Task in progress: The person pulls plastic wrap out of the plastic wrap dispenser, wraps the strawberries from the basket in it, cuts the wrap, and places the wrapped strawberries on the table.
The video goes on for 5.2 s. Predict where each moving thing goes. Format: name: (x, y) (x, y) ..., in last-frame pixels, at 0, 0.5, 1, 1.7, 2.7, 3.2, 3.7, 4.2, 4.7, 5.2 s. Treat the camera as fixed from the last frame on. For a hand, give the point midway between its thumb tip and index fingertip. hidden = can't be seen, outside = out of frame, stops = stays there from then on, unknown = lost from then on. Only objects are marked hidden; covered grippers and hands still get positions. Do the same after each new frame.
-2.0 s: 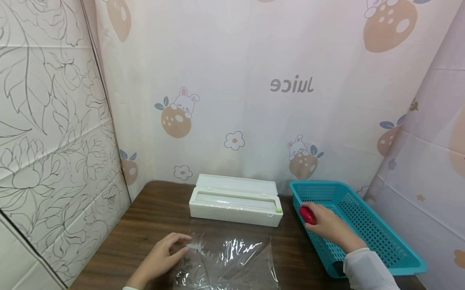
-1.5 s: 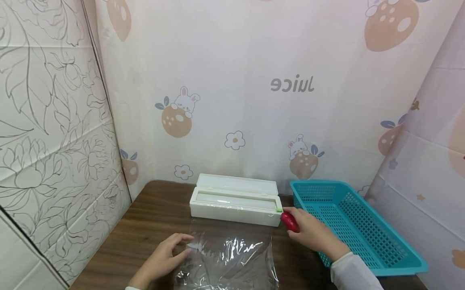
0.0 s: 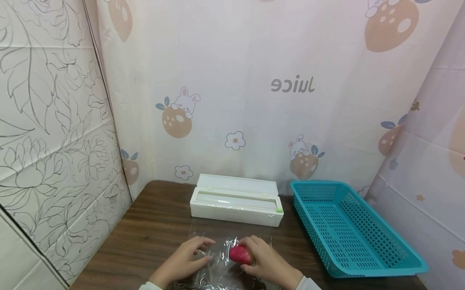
red strawberry: (240, 255) (233, 265) (229, 268) stops
left hand: (220, 253) (229, 262) (231, 267) (230, 270) (210, 283) outside outside outside (205, 284) (205, 277)
right hand: (246, 260) (238, 270) (234, 273) (234, 277) outside outside outside outside outside (265, 284)

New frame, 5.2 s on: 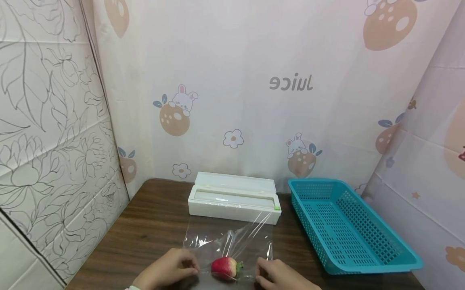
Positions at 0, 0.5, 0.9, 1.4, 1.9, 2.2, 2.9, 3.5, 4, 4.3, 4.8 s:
red strawberry: (225, 267) (225, 267) (226, 268) (227, 268) (227, 268) (228, 267) (228, 265) (227, 265) (228, 259) (228, 257) (227, 253)
clear plastic wrap sheet: (229, 249) (229, 248) (229, 246) (229, 246) (229, 245) (229, 244) (230, 241) (230, 241) (231, 237) (231, 236) (231, 233)
left hand: (203, 275) (215, 269) (234, 274) (238, 273) (234, 270) (234, 266) (234, 263) (230, 259) (229, 265) (230, 261) (232, 252)
right hand: (263, 282) (263, 272) (263, 272) (262, 272) (265, 266) (257, 263) (241, 274) (238, 268) (236, 262) (237, 259) (237, 251)

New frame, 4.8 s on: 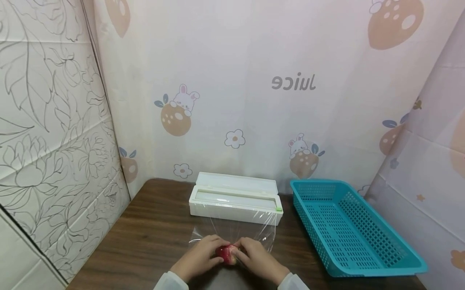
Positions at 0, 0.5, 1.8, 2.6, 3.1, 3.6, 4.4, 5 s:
red strawberry: (228, 255) (231, 253) (230, 247) (230, 242) (231, 239) (232, 238) (234, 234) (234, 231)
left hand: (234, 253) (235, 253) (234, 250) (233, 245) (235, 242) (241, 240) (240, 232) (241, 229)
right hand: (239, 253) (243, 250) (238, 249) (239, 241) (239, 238) (241, 236) (256, 233) (241, 234)

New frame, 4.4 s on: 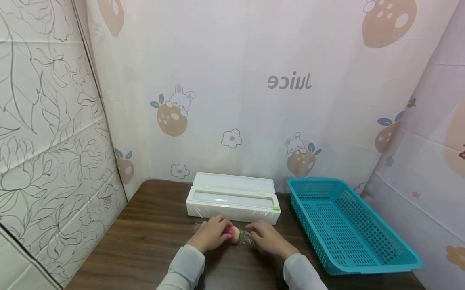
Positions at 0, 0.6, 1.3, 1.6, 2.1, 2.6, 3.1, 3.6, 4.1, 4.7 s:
clear plastic wrap sheet: (235, 229) (233, 227) (232, 225) (231, 225) (232, 224) (231, 224) stops
left hand: (238, 232) (239, 229) (235, 231) (234, 228) (233, 228) (234, 227) (228, 219) (200, 199) stops
right hand: (253, 232) (239, 234) (238, 231) (239, 229) (239, 228) (242, 229) (242, 227) (243, 227) (243, 226) (246, 222)

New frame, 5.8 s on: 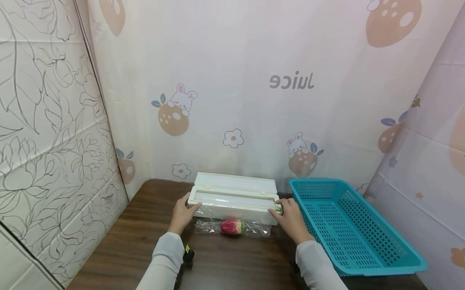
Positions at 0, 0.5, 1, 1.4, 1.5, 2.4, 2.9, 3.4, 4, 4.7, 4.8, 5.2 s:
green slide cutter of the wrap dispenser: (278, 209) (278, 209) (276, 209) (275, 209) (276, 209) (269, 208) (265, 208) (262, 207) (259, 206) (254, 205) stops
right hand: (280, 208) (279, 210) (280, 212) (279, 212) (279, 212) (274, 210) (269, 211) (267, 211) (264, 209) (260, 208) stops

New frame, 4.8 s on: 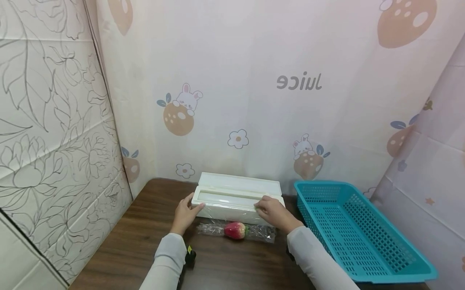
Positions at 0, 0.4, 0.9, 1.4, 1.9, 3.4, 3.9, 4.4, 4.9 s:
green slide cutter of the wrap dispenser: (257, 207) (256, 207) (252, 206) (250, 205) (246, 205) (242, 205) (241, 205) stops
right hand: (263, 210) (261, 212) (259, 210) (256, 208) (252, 208) (248, 208) (246, 208) stops

